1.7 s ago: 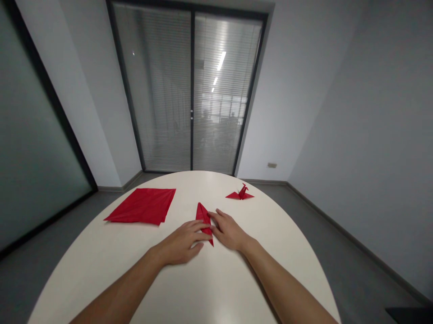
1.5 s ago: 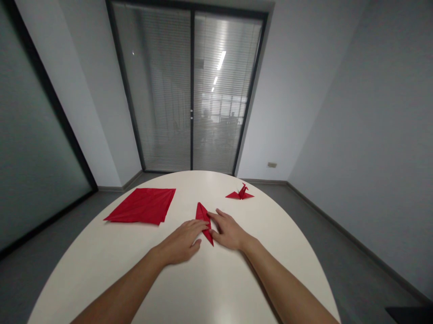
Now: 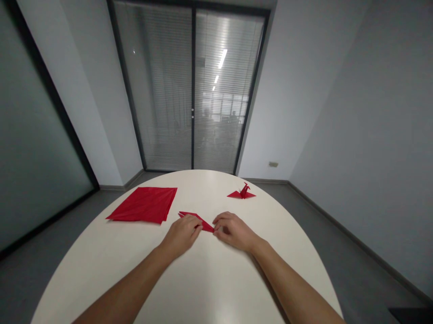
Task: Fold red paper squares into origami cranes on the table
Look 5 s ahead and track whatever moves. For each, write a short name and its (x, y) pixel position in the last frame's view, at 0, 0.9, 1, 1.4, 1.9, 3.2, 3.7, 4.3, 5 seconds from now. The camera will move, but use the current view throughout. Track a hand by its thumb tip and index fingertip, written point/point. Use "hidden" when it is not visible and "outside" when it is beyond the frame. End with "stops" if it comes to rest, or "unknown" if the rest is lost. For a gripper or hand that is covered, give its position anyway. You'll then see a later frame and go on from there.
left hand: (201, 226)/(204, 228) (199, 223)/(203, 225) (198, 223)/(203, 225) (200, 226)/(202, 226) (199, 225)/(202, 226) (205, 242)/(208, 227) (211, 247)/(211, 227) (205, 243)/(205, 223) (200, 238)/(205, 221)
right hand: (217, 232)/(214, 234) (217, 233)/(208, 232) (218, 234)/(209, 233) (224, 234)/(211, 234) (224, 235)/(211, 234) (222, 239)/(220, 241) (226, 237)/(227, 240) (207, 245)/(205, 224) (208, 244)/(206, 224)

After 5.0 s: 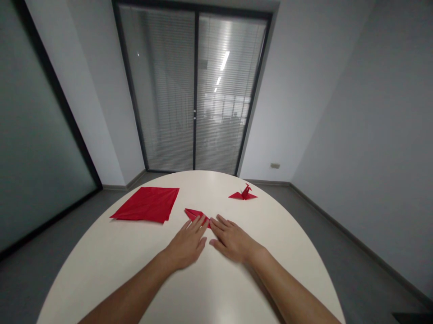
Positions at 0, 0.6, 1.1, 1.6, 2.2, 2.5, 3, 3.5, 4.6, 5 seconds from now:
partly folded red origami paper: (201, 219) (197, 216) (203, 219) (205, 221) (206, 221) (205, 221) (205, 223) (206, 225) stops
left hand: (203, 236)/(208, 220) (208, 229)/(216, 214) (198, 220)/(198, 206) (201, 225)/(207, 226) (201, 225)/(206, 224) (201, 225)/(206, 218) (202, 223)/(205, 221) (200, 222)/(205, 221) (201, 222)/(206, 221) (201, 224)/(203, 227)
right hand: (211, 242)/(209, 223) (211, 242)/(206, 223) (212, 239)/(207, 224) (215, 230)/(207, 223) (213, 227)/(207, 227) (215, 228)/(206, 223) (215, 228)/(207, 223) (214, 226)/(208, 221) (213, 228)/(206, 228) (213, 230)/(207, 228)

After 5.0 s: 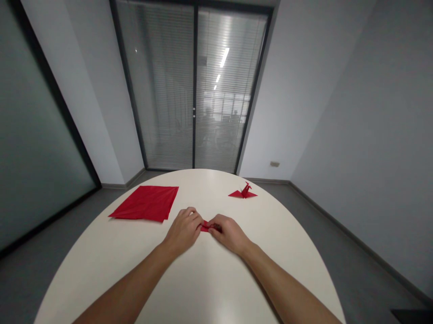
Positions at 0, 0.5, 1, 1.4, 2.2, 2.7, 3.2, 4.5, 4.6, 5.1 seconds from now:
partly folded red origami paper: (205, 227) (207, 227) (207, 228) (208, 227) (206, 226) (207, 226) (206, 216) (209, 235) stops
left hand: (200, 224)/(203, 227) (201, 230)/(206, 231) (201, 226)/(204, 228) (201, 227)/(207, 227) (200, 222)/(203, 224) (202, 223)/(205, 223) (203, 214)/(206, 212) (217, 228)/(212, 222) (217, 231)/(213, 223) (217, 233)/(213, 225)
right hand: (213, 230)/(206, 227) (218, 233)/(207, 234) (219, 234)/(211, 231) (223, 231)/(212, 230) (223, 228)/(218, 227) (222, 224)/(218, 225) (217, 218)/(216, 210) (217, 215)/(217, 213) (218, 213)/(218, 214) (225, 208)/(224, 213)

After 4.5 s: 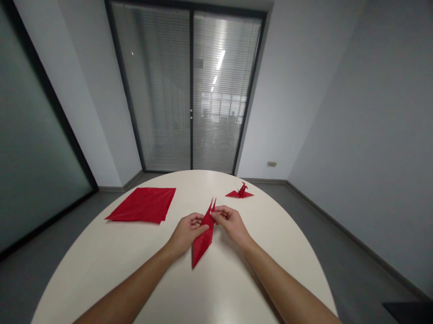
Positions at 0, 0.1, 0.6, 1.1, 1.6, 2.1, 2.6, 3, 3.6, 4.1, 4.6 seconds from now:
left hand: (211, 227)/(207, 221) (212, 229)/(207, 222) (211, 231)/(207, 224) (208, 233)/(207, 225) (206, 230)/(205, 227) (207, 231)/(205, 229) (208, 223)/(202, 224) (206, 228)/(204, 228) (203, 234)/(208, 233) (200, 235)/(208, 231) (203, 237)/(207, 234)
right hand: (211, 214)/(211, 213) (212, 213)/(213, 213) (218, 207)/(218, 212) (214, 214)/(214, 214) (216, 215)/(217, 209) (219, 211)/(220, 206) (208, 225)/(208, 215) (211, 228)/(212, 216) (214, 230)/(209, 218) (220, 239)/(209, 233) (216, 232)/(213, 234)

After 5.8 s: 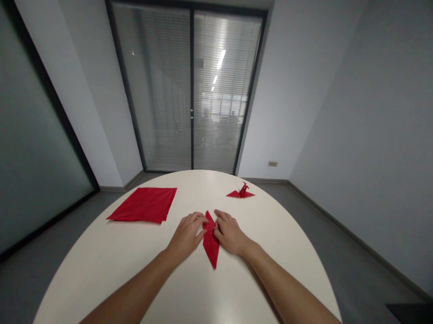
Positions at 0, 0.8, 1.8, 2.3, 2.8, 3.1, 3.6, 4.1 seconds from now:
partly folded red origami paper: (211, 239) (212, 238) (211, 234) (212, 233) (209, 227) (208, 224) (206, 220) (209, 222)
left hand: (203, 229)/(209, 224) (205, 238)/(212, 236) (201, 235)/(211, 229) (201, 236)/(210, 230) (201, 233)/(208, 226) (201, 233)/(208, 225) (201, 227)/(205, 227) (201, 221)/(207, 220)
right hand: (215, 228)/(214, 229) (219, 231)/(209, 233) (224, 244)/(206, 226) (223, 245)/(207, 225) (221, 265)/(209, 221) (219, 245)/(209, 226) (217, 225)/(213, 225) (214, 222)/(211, 220)

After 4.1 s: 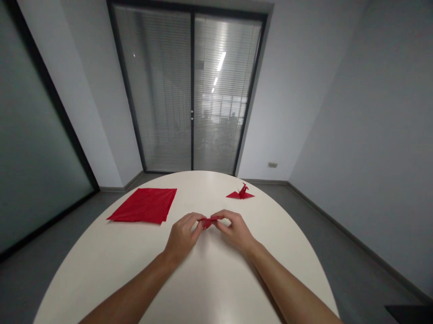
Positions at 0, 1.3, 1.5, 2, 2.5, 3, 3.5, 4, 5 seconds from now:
partly folded red origami paper: (208, 222) (209, 230) (208, 234) (209, 240) (209, 240) (212, 244) (217, 243) (215, 244) (212, 231)
left hand: (201, 221)/(206, 220) (206, 229)/(203, 232) (204, 229)/(203, 233) (202, 232)/(205, 232) (201, 230)/(204, 231) (200, 235)/(208, 237) (207, 244)/(215, 244) (208, 239)/(209, 232) (209, 225)/(209, 220)
right hand: (214, 222)/(210, 220) (214, 230)/(215, 232) (213, 231)/(214, 233) (213, 232)/(213, 232) (214, 232)/(214, 232) (220, 232)/(214, 235) (221, 232)/(212, 233) (216, 233)/(213, 232) (215, 221)/(214, 216)

